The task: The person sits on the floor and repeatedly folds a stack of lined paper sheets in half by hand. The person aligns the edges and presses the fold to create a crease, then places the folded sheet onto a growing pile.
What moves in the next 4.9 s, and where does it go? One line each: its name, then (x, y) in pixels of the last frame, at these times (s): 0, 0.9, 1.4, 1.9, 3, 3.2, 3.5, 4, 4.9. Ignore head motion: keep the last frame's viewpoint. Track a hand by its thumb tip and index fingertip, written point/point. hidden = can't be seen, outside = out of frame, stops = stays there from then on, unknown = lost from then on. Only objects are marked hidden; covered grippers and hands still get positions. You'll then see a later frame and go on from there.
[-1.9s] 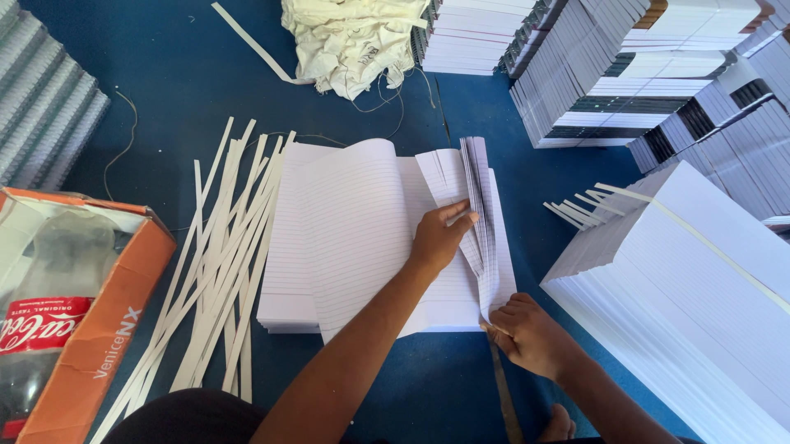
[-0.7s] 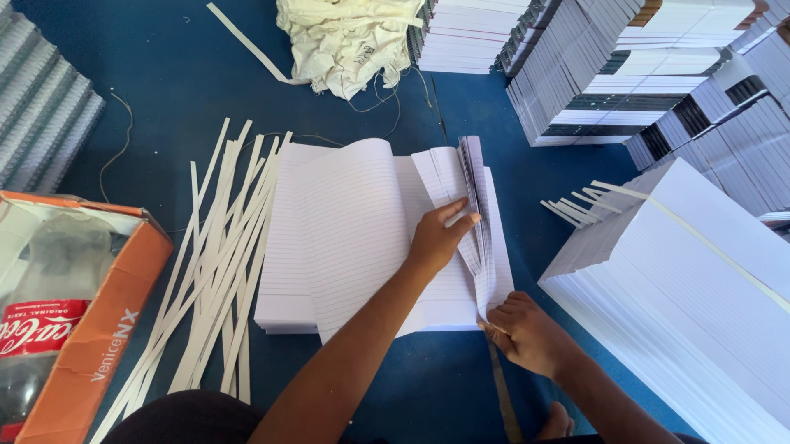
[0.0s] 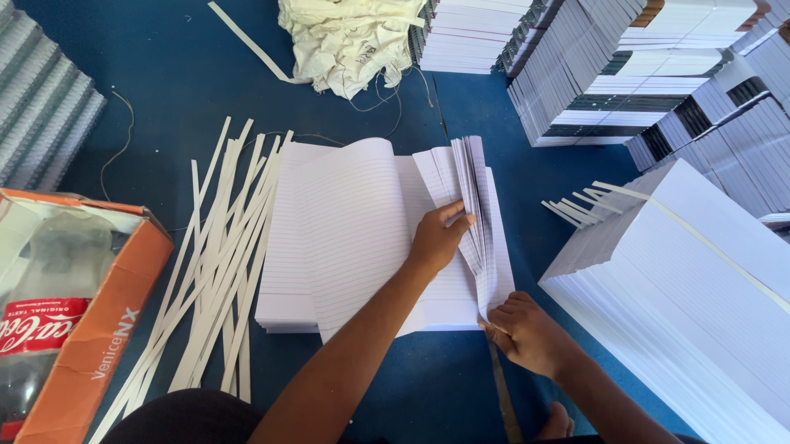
left hand: (474, 219)/(469, 205) (459, 219)/(469, 201) (479, 221)/(472, 205) (476, 221)/(474, 207) (467, 218)/(474, 200) (471, 216)/(471, 209) (479, 221)/(470, 206) (476, 222)/(471, 206) (474, 229)/(458, 177)

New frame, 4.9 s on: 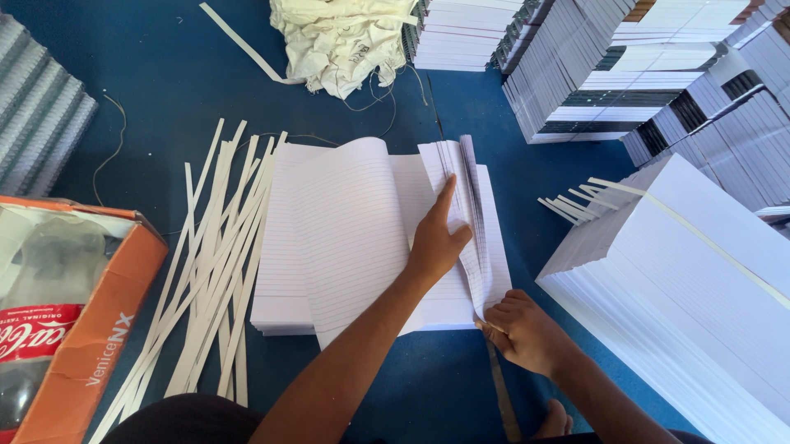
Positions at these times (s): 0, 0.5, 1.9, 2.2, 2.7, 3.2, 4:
left hand: (468, 227)/(451, 176) (472, 217)/(466, 201) (470, 223)/(465, 205) (464, 223)/(456, 181) (474, 219)/(465, 205) stops

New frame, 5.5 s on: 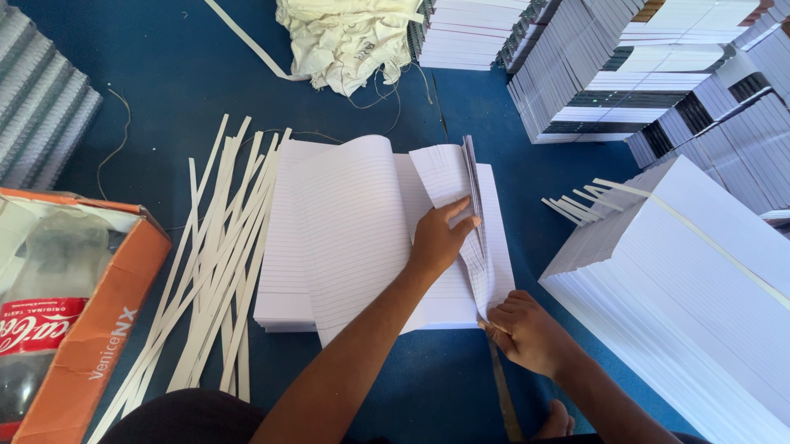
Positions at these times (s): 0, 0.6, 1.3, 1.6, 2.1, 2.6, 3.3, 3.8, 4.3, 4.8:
bunch of lined paper sheets: (467, 222) (467, 222) (466, 222) (465, 222) (465, 222) (464, 223) (462, 224) (455, 231) (428, 235) (403, 232)
left hand: (478, 219)/(469, 199) (475, 220)/(469, 199) (466, 221)/(469, 204) (480, 214)/(470, 197) (476, 220)/(467, 200) (475, 220)/(468, 201) (467, 224)/(465, 199) (469, 224)/(462, 204) (441, 218)/(434, 189) (394, 209)/(393, 182)
right hand: (491, 329)/(487, 332) (488, 328)/(488, 333) (488, 328)/(488, 333) (487, 328)/(487, 332) (490, 328)/(488, 334) (490, 329)/(487, 333) (486, 330)/(487, 333) (495, 313)/(525, 328) (505, 300)/(520, 326) (498, 309)/(499, 305)

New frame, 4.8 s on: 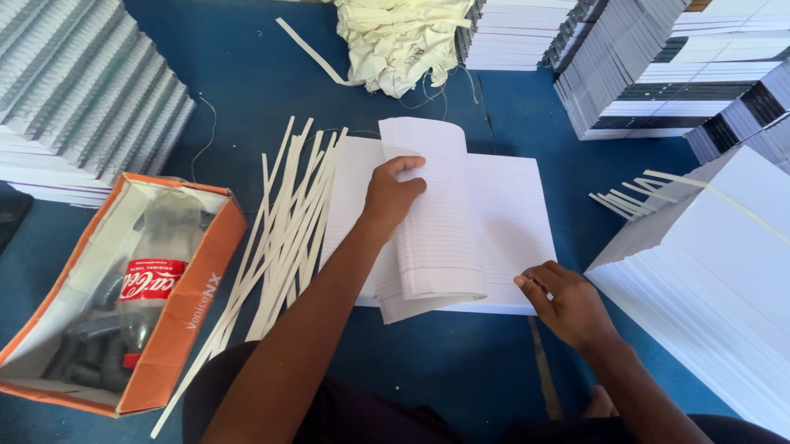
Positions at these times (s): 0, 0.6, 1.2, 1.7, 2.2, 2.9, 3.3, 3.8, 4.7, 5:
bunch of lined paper sheets: (434, 213) (415, 218) (409, 223) (405, 224) (404, 221) (404, 209) (393, 210) stops
left hand: (423, 186)/(423, 163) (399, 203)/(400, 181) (390, 208)/(387, 188) (388, 215)/(385, 193) (393, 189)/(374, 167) (531, 205)/(531, 196) (519, 195)/(521, 194) (509, 205)/(507, 205) stops
right hand: (520, 282)/(524, 281) (459, 252)/(469, 222) (425, 268)/(442, 223) (420, 268)/(437, 227) (420, 267)/(437, 225) (410, 275)/(434, 226) (427, 273)/(438, 241) (542, 247)/(548, 275) (550, 280)/(554, 302) (548, 278)/(552, 289)

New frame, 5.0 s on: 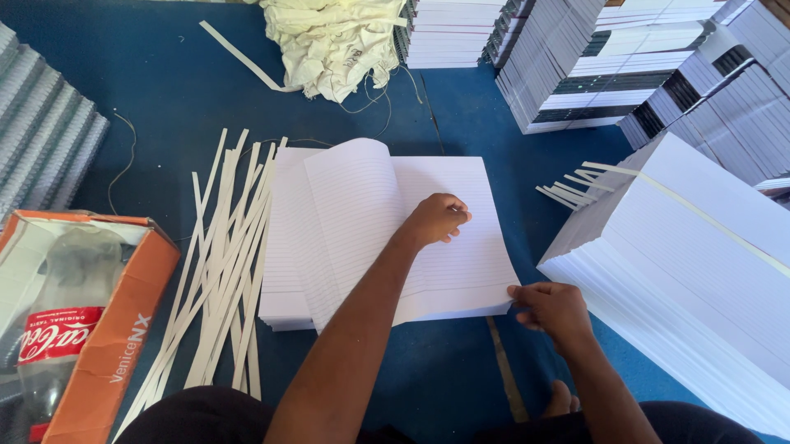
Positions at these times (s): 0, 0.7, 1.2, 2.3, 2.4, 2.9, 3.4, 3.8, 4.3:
bunch of lined paper sheets: (459, 236) (457, 236) (453, 236) (470, 223) stops
left hand: (468, 215)/(464, 212) (466, 212)/(464, 208) (462, 208)/(462, 210) (429, 168)/(437, 189) (426, 169)/(435, 189) (440, 168)/(445, 187) (459, 191)/(443, 190) (457, 191)/(450, 190) (451, 198)/(432, 166)
right hand: (512, 289)/(517, 299) (509, 283)/(517, 309) (490, 283)/(506, 295) (471, 312)/(484, 321) (472, 314)/(485, 324) (480, 321)/(474, 318) stops

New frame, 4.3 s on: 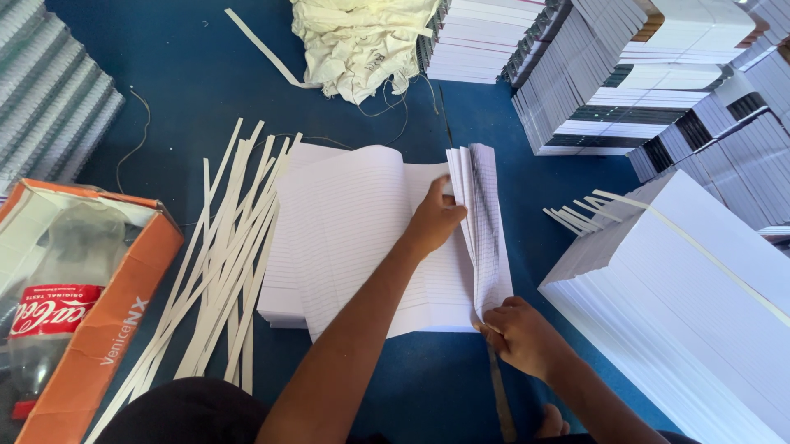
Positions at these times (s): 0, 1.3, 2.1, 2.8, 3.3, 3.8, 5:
left hand: (465, 208)/(448, 174) (479, 211)/(470, 200) (462, 216)/(451, 167) (473, 206)/(475, 202) (469, 223)/(459, 191) (472, 206)/(472, 205) (474, 217)/(473, 208)

